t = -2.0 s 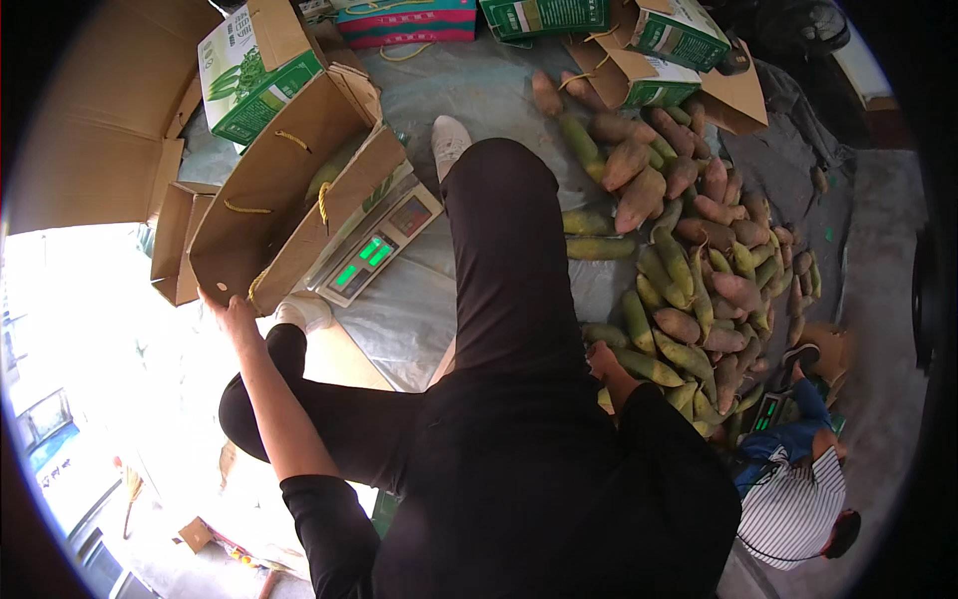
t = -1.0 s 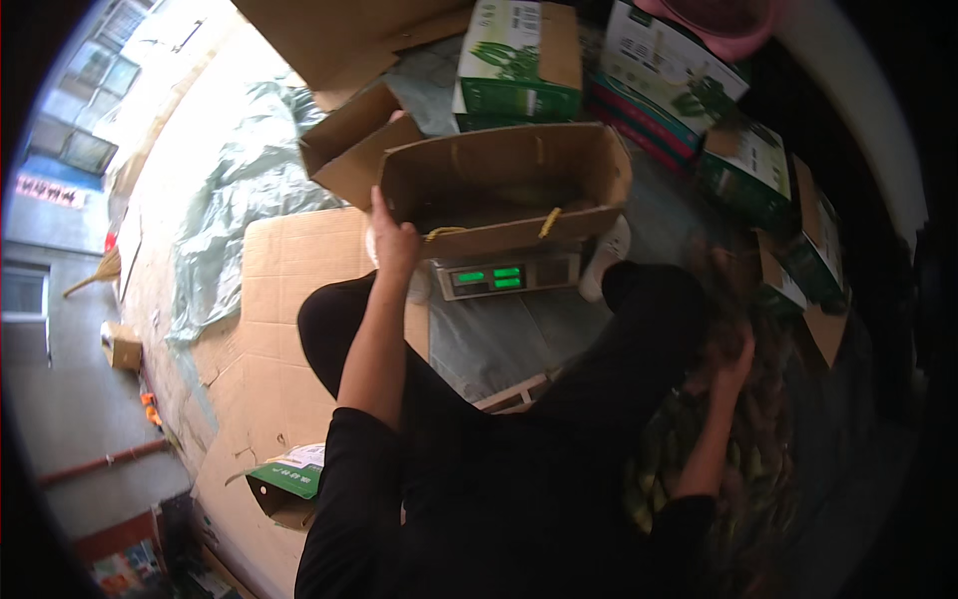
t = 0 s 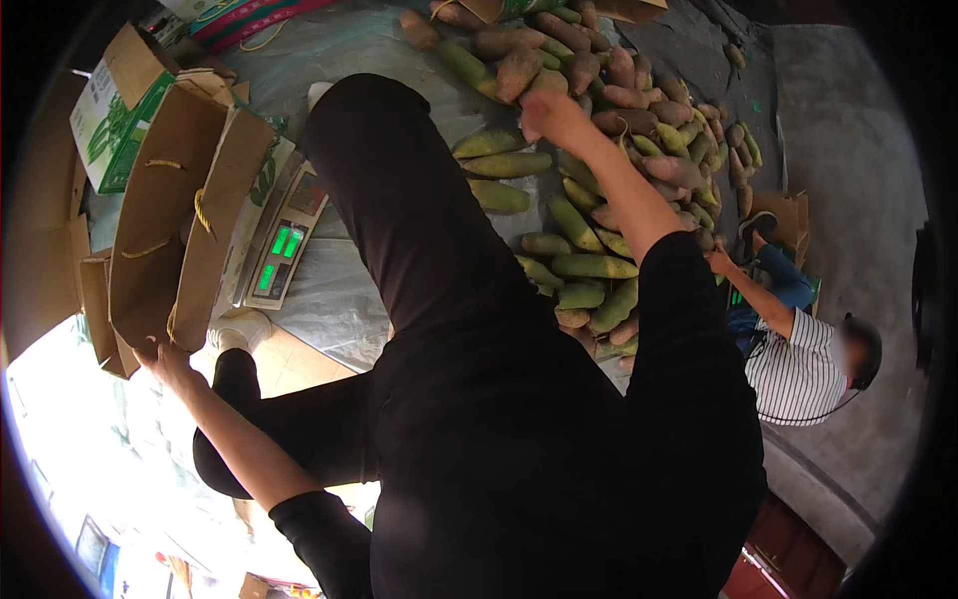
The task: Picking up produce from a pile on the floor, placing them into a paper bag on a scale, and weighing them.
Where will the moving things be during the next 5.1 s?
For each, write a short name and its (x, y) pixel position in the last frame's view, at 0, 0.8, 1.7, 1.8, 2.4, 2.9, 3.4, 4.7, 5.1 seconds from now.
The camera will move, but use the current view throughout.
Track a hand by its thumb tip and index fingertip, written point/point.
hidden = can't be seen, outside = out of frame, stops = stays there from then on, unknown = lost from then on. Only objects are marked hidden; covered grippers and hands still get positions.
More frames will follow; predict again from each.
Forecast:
green radish: hidden (591, 267) (543, 247) (536, 249) (221, 70) hidden hidden (218, 171) (218, 171)
left hand: (165, 337)/(141, 326) (164, 347)/(136, 340) (158, 354)/(133, 348) (163, 343)/(137, 340) (174, 357)/(139, 348) (169, 351)/(139, 336) (165, 355)/(136, 345) (168, 356)/(136, 350) (172, 350)/(138, 348)
right hand: (526, 124)/(522, 111) (532, 301)/(529, 290) (569, 287)/(561, 266) (572, 260)/(563, 232) (284, 65)/(248, 20) (212, 127)/(189, 96) (553, 164)/(561, 157) (502, 223)/(502, 225) (500, 148)/(498, 135)

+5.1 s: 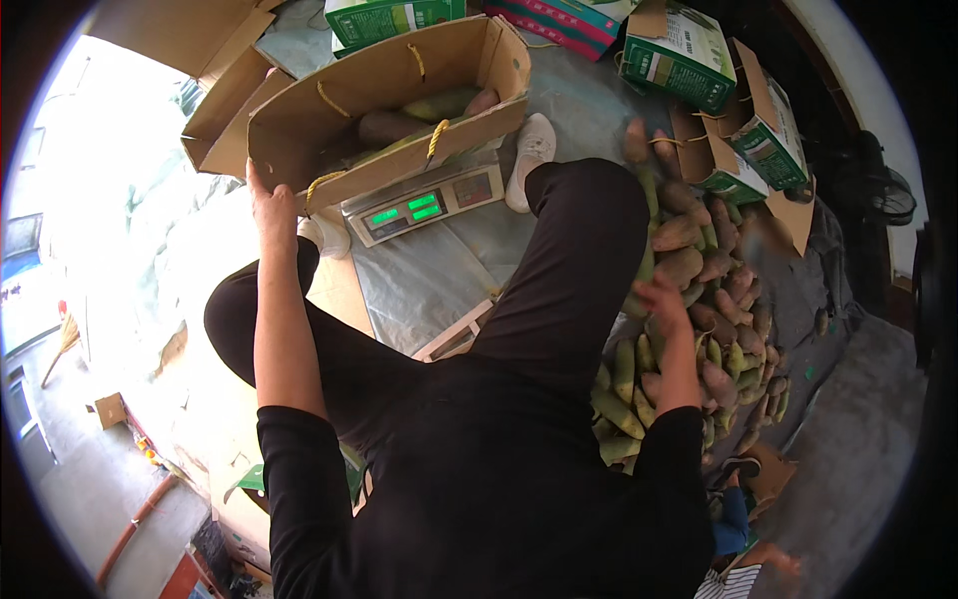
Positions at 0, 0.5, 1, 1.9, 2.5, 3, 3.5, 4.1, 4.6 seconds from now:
large green radish: (641, 292) (513, 39) (404, 120) stops
green radish with thin root: (634, 297) (634, 297) (634, 297) (615, 300) (608, 312) (640, 308) (675, 160) (641, 57) (433, 44)
left hand: (282, 189)/(254, 155) (278, 189)/(252, 155) (271, 183)/(251, 153) (270, 191)/(251, 152) (269, 187)/(250, 155) (279, 186)/(257, 153) (279, 178)/(251, 156) (267, 171)/(245, 164) (277, 174)/(256, 163)
right hand: (640, 285)/(642, 273) (578, 102)/(564, 61) (634, 174)/(640, 157) (600, 310)/(608, 290) (566, 297)/(563, 293) (654, 289)/(649, 289) (754, 179)/(734, 178) (769, 82)/(746, 69) outside

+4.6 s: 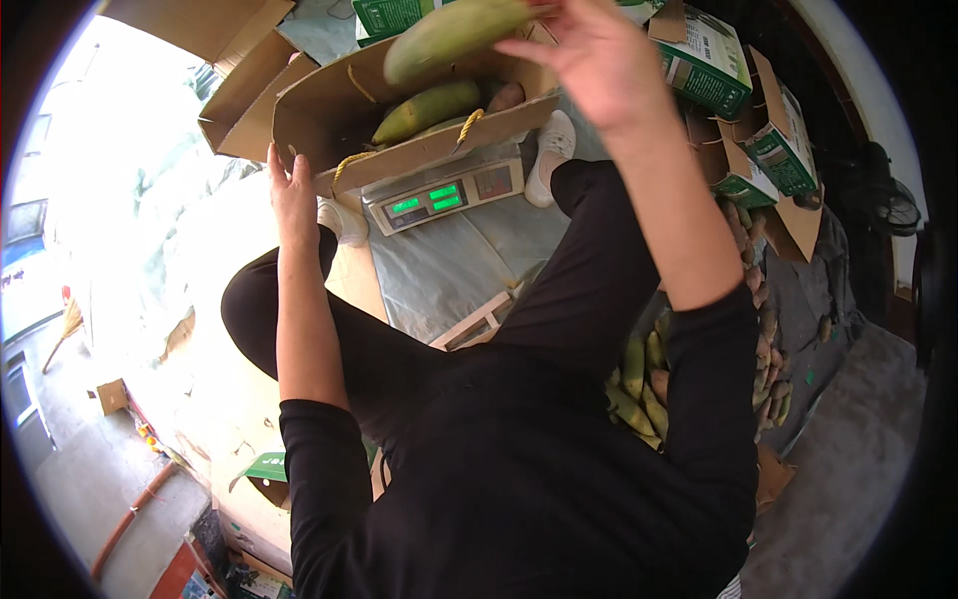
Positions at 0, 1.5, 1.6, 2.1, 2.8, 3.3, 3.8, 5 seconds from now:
green and white carton with yellow rope handles: (412, 117) (412, 117) (412, 117) (460, 89) (411, 109) (371, 95) (222, 277) (295, 393)
green radish with thin root: (457, 36) (440, 100) (440, 100) (440, 100) (440, 100) (440, 100) (440, 100) hidden
left hand: (299, 158)/(276, 147) (289, 146)/(265, 142) (281, 149)/(256, 145) (291, 136)/(274, 137) (295, 147)/(301, 152) (248, 159)/(261, 164) (182, 350)/(194, 343) (224, 396)/(215, 392)
right hand: outside (621, 278)/(618, 275) (615, 280)/(612, 277) (646, 216)/(642, 213) (532, 66)/(535, 70) (489, 18)/(491, 25) (241, 201)/(251, 198) (267, 373)/(262, 364)

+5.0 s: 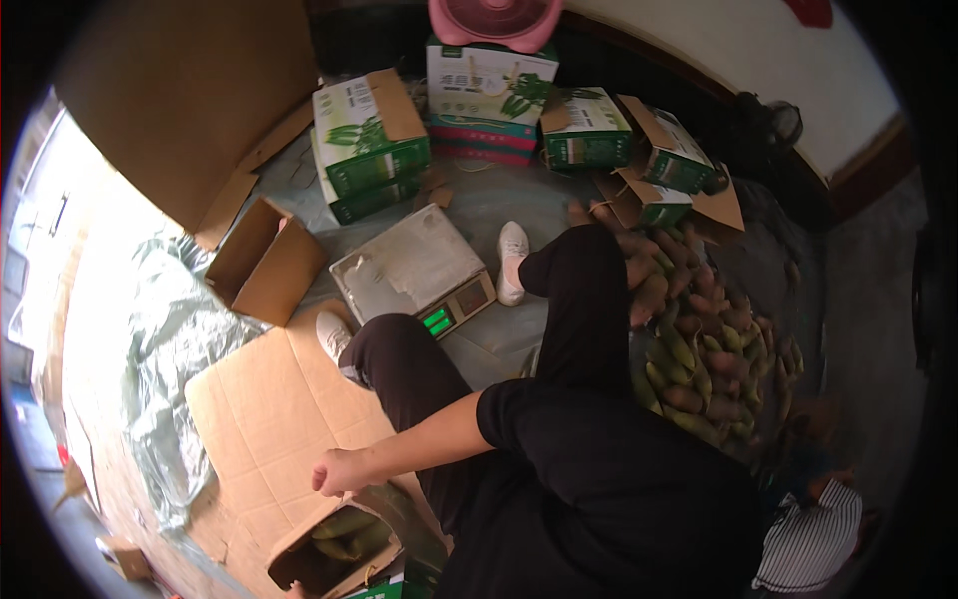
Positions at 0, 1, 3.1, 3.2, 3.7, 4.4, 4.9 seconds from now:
green and white carton with torn flap: (669, 147) (669, 147) (686, 181) (699, 188) (700, 175) (480, 120) (426, 222)
left hand: (267, 552)/(256, 550) (337, 290)/(333, 275) (315, 311)/(316, 298) (317, 310)/(317, 294) (366, 271)/(366, 250) (364, 214)/(358, 190) (375, 278)/(370, 274)
right hand: (328, 495)/(319, 490) (594, 206)/(592, 203) (720, 211)/(720, 211) (740, 196)/(739, 195) (743, 114)/(741, 119) (516, 21)/(506, 18) (610, 236)/(612, 232)

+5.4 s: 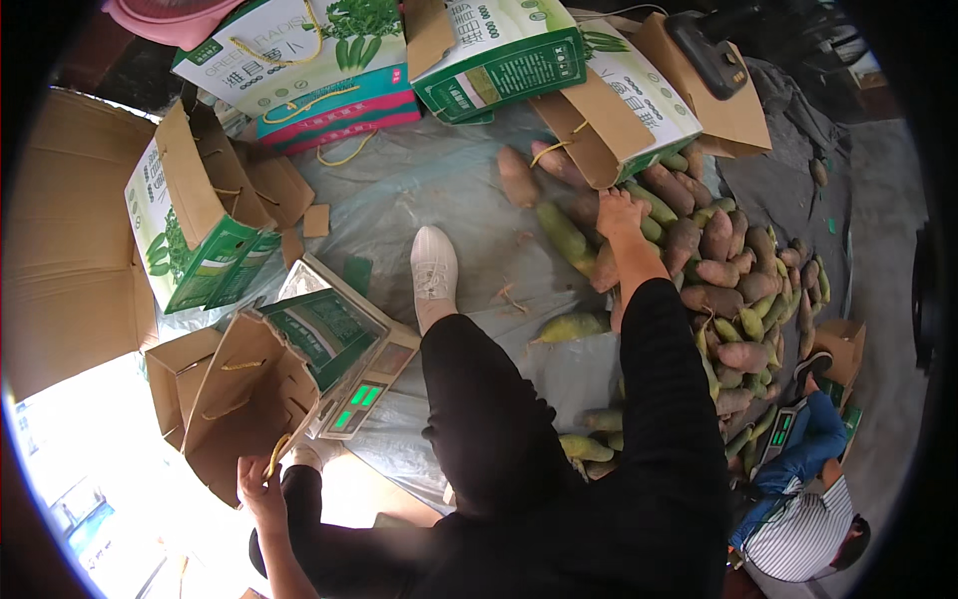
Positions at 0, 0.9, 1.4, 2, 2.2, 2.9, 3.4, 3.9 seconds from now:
green and white carton with yellow rope handles: (621, 108) (621, 108) (621, 108) (621, 108) (621, 108) (609, 119) (597, 105) (591, 106)
long green radish: (564, 237) (526, 318) stops
long reddish-brown radish: (560, 165) (560, 165) (527, 262) (496, 269) stops
reddish-brown radish: (606, 267) (583, 302) (589, 289) (597, 271) stops
right hand: (604, 219)/(608, 197) (566, 257)/(565, 247) (547, 161)/(548, 152) (556, 292)/(556, 279) (553, 282)/(568, 264) (541, 172)/(590, 181) (524, 154)/(574, 164) (518, 166)/(542, 166)

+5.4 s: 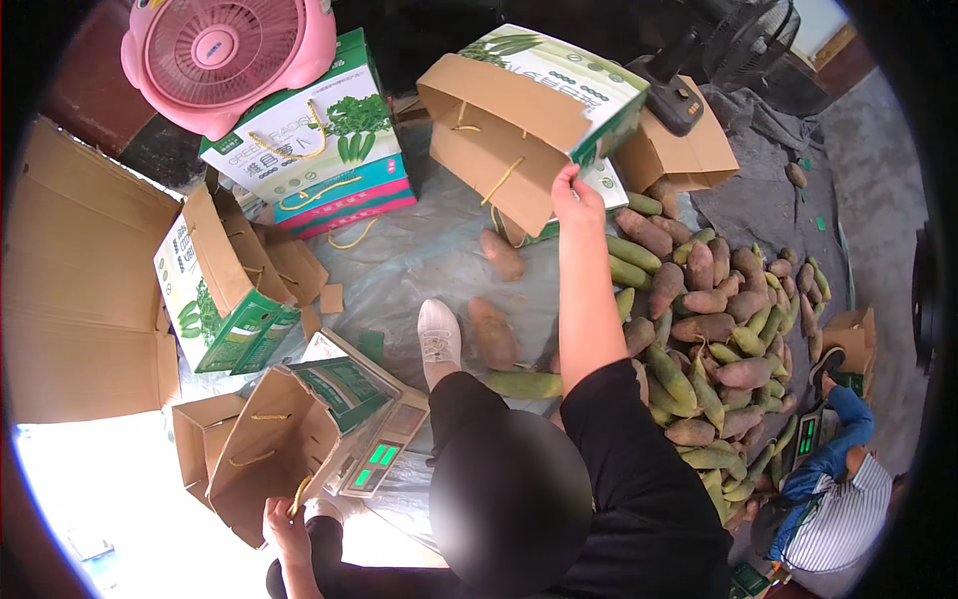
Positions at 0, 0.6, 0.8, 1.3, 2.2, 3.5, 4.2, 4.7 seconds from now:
green and white carton with yellow rope handles: (531, 123) (605, 147) (599, 149) (599, 149) (599, 149) (568, 114) (518, 154) (522, 152)
green and white carton with yellow rope handles: (576, 202) (576, 202) (576, 202) (506, 180) (504, 189) (458, 195) stops
right hand: (576, 177)/(572, 169) (561, 232)/(563, 222) (526, 251)/(551, 248) (533, 235)/(571, 229) (580, 235)/(594, 215) (588, 196)/(627, 185) (616, 190)/(598, 188) (607, 215)/(603, 221)

